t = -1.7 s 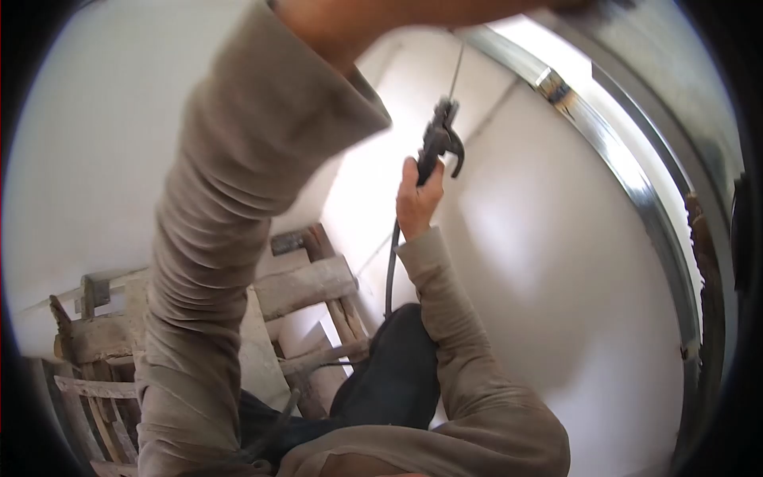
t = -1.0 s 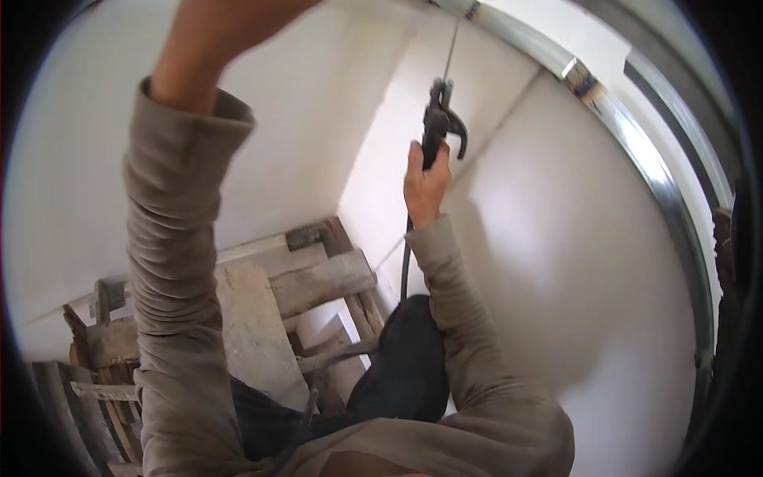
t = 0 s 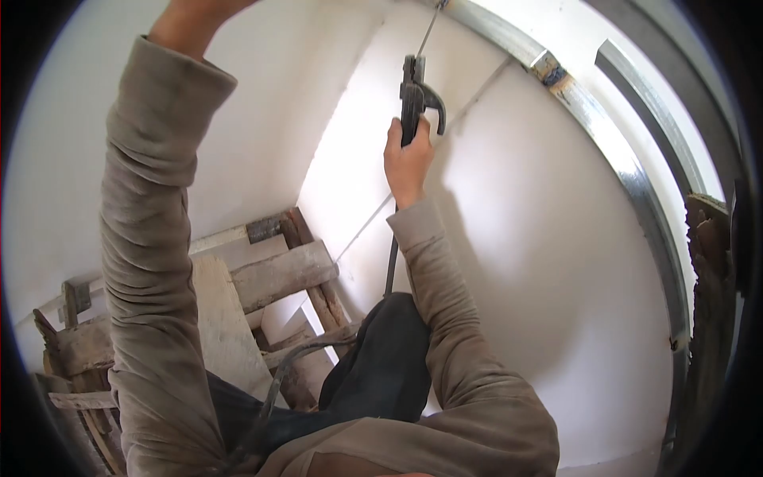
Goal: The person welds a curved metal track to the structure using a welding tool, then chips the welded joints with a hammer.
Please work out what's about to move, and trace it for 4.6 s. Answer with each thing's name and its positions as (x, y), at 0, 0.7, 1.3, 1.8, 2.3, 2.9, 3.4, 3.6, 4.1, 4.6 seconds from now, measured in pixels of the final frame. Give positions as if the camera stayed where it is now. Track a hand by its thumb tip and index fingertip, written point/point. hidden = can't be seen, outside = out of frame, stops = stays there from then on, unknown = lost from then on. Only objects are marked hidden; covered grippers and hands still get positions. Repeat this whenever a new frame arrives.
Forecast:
black welding electrode holder: (412, 98) (415, 97) (414, 96) (415, 95) (417, 94) (447, 103) (420, 98) stops
right hand: (396, 123)/(409, 114) (398, 119)/(413, 113) (396, 119)/(409, 114) (396, 118)/(409, 113) (396, 116)/(407, 113) (413, 117)/(408, 114) (402, 122)/(412, 115) stops

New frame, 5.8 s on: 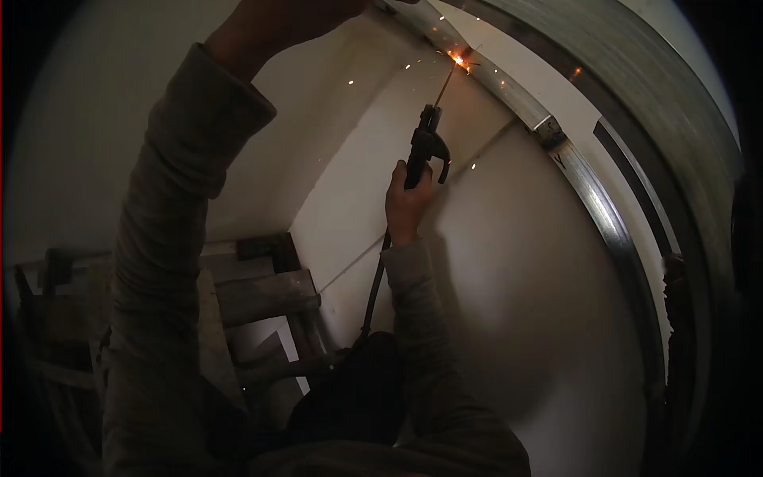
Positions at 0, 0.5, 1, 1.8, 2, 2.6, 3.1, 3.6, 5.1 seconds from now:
black welding electrode holder: (423, 144) (422, 147) (430, 143) (429, 141) (429, 139) (440, 133) stops
right hand: (401, 163)/(410, 162) (403, 164)/(413, 165) (403, 162)/(413, 160) (408, 157)/(419, 153) (409, 154)/(419, 153) (416, 148)/(426, 146) (416, 152)/(422, 150) stops

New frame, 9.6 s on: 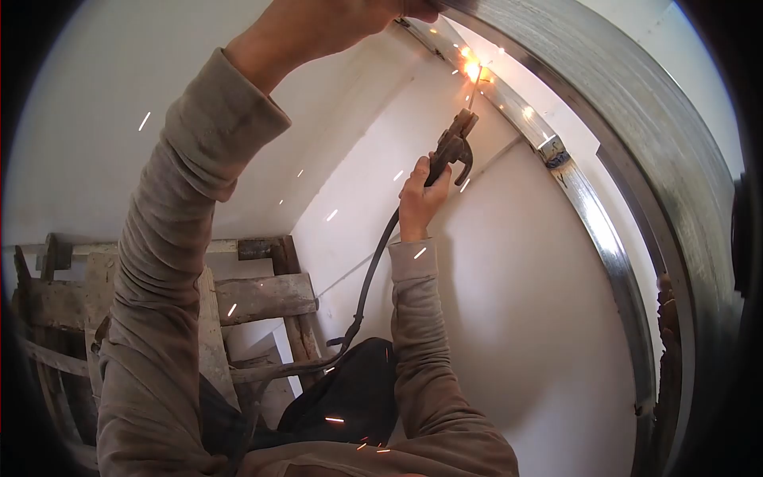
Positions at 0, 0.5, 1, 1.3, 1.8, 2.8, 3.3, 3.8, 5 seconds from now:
black welding electrode holder: (449, 145) (449, 143) (449, 147) (450, 148) (467, 146) (452, 139) (450, 139) (450, 139) (458, 137)
left hand: (434, 9)/outside (436, 17)/outside (446, 18)/outside (450, 16)/outside (471, 27)/outside (426, 23)/outside (433, 21)/outside stops
right hand: (424, 160)/(428, 158) (427, 156)/(430, 155) (428, 158)/(426, 163) (428, 160)/(427, 165) (441, 159)/(443, 159) (432, 153)/(436, 152) stops

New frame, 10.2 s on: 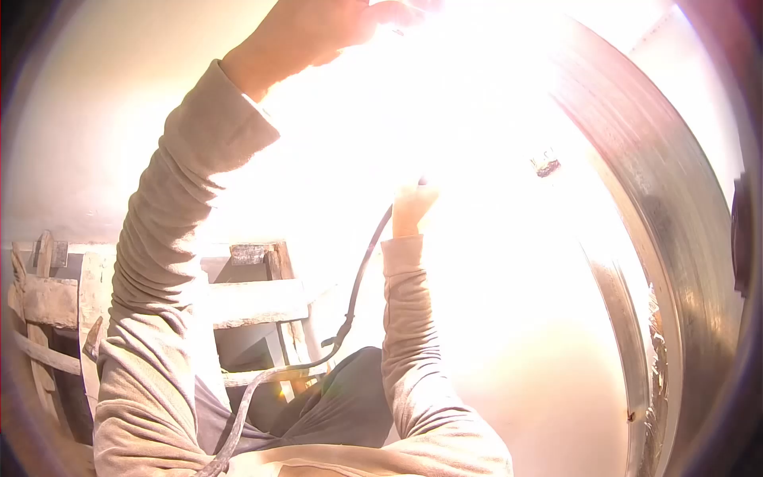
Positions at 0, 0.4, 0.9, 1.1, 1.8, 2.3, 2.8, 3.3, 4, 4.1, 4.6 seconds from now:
right hand: (417, 162)/(418, 162) (424, 157)/(426, 157) (422, 159)/(422, 159) (425, 159)/(429, 156) (423, 154)/(426, 154) (423, 156)/(424, 156) (425, 152)/(427, 153) (424, 153)/(426, 153) (431, 151)/(430, 151) stops

